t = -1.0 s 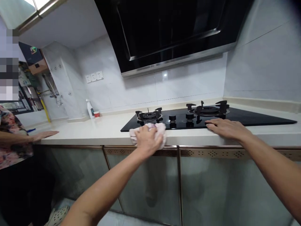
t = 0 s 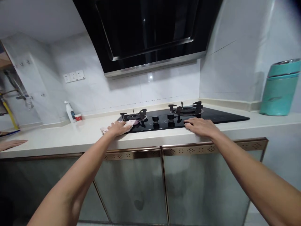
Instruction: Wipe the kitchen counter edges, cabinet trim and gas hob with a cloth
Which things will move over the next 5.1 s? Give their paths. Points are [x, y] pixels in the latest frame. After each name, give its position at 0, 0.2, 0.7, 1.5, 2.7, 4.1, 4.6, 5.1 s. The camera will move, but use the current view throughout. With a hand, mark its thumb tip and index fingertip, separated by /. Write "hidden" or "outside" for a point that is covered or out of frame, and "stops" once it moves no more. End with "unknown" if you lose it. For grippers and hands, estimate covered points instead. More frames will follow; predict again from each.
pale pink cloth: [119, 127] [138, 126] [158, 127] [157, 125] [224, 123] [225, 122] [270, 115] [181, 130]
left hand: [133, 125]/[127, 125] [149, 125]/[145, 124] [164, 126]/[162, 116] [136, 119]/[137, 119] [144, 124]/[144, 124] unknown
right hand: [186, 124]/[184, 122] [186, 123]/[183, 121] [186, 123]/[184, 121] [141, 129]/[140, 125] [208, 119]/[211, 119] [220, 126]/[223, 120] [271, 111]/[273, 113] [168, 133]/[174, 129]

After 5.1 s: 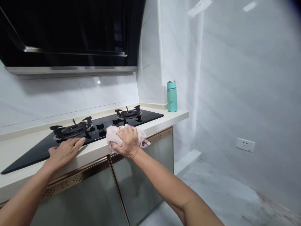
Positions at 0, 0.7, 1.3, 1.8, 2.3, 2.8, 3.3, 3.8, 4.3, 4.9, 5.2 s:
pale pink cloth: [124, 136] [161, 117] [146, 124] [128, 132] [106, 148] [169, 125] [141, 134] [99, 152] [103, 150] [106, 150] [90, 160]
right hand: [112, 142]/[119, 136] [152, 111]/[156, 109] unknown

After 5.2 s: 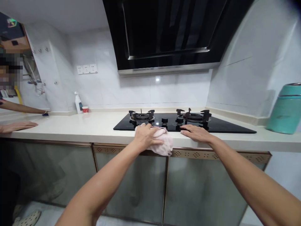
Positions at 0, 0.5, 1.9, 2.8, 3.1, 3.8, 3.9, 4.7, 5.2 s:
pale pink cloth: [157, 139] [95, 137] [127, 138] [172, 140] [183, 140] [176, 142] [175, 143] [156, 140] [203, 139]
left hand: [163, 144]/[158, 129] [98, 139]/[96, 128] [127, 137]/[122, 129] [180, 142]/[169, 133] [194, 142]/[181, 130] [135, 128]/[131, 128] [133, 128]/[130, 128] stops
right hand: [181, 130]/[180, 128] [181, 130]/[179, 127] [182, 128]/[179, 128] [181, 128]/[179, 127] [186, 125]/[181, 125] [165, 139]/[165, 127] [165, 141]/[166, 128] [148, 141]/[149, 128] [194, 142]/[200, 131]

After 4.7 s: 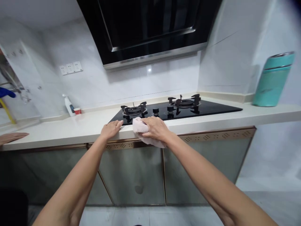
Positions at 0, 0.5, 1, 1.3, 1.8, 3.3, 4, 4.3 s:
pale pink cloth: [147, 132] [191, 124] [155, 144] [159, 143] [183, 144] [173, 144] [144, 145] [131, 147]
left hand: [122, 123]/[122, 122] [123, 122]/[122, 123] [121, 123]/[122, 125] [137, 135]/[131, 126] [155, 150]/[145, 139] [153, 151]/[150, 141] [139, 149]/[132, 143] [123, 151]/[114, 150]
right hand: [139, 134]/[140, 121] [183, 129]/[188, 117] [151, 146]/[150, 143] [154, 148]/[153, 140] [177, 141]/[184, 134] [159, 149]/[169, 141] [144, 150]/[140, 144] [129, 152]/[126, 145]

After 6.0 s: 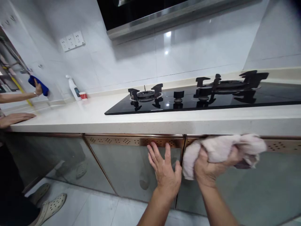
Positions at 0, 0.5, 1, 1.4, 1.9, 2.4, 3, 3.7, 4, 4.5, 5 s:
pale pink cloth: [221, 153] [193, 151] [221, 155] [244, 158] [183, 144] [184, 165] [163, 154] [186, 154] [180, 153] [156, 153] [177, 167]
left hand: [173, 163]/[168, 144] [170, 163]/[168, 143] [174, 160]/[168, 142] [174, 158]/[168, 141] [168, 156]/[164, 143] [192, 172]/[161, 141] [163, 151]/[148, 142] [190, 166]/[201, 151] [175, 163]/[183, 149] [158, 152]/[142, 144] [172, 153]/[171, 155]
right hand: [198, 150]/[231, 145] [182, 155]/[193, 146] unknown

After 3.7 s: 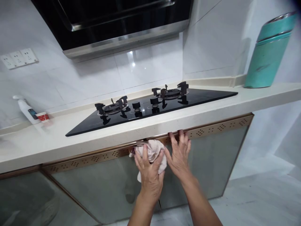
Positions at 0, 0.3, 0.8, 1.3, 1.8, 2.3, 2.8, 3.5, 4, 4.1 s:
pale pink cloth: [150, 157] [146, 157] [126, 164] [141, 172] [167, 176] [145, 173] [141, 165] [148, 152] [182, 143] [168, 147]
left hand: [156, 167]/[160, 152] [144, 169]/[146, 154] [128, 162]/[112, 159] [135, 160]/[138, 163] [161, 192]/[137, 150] [143, 161]/[132, 151] [133, 160]/[130, 149] [134, 159]/[129, 148] [136, 159]/[131, 148] [136, 159]/[131, 148]
right hand: [165, 147]/[171, 132] [166, 147]/[171, 132] [163, 147]/[169, 133] [145, 178]/[144, 151] [164, 155]/[166, 152] [154, 154]/[159, 140] [144, 164]/[142, 151] [141, 159]/[144, 146] [167, 143]/[176, 133] [158, 149]/[170, 135]

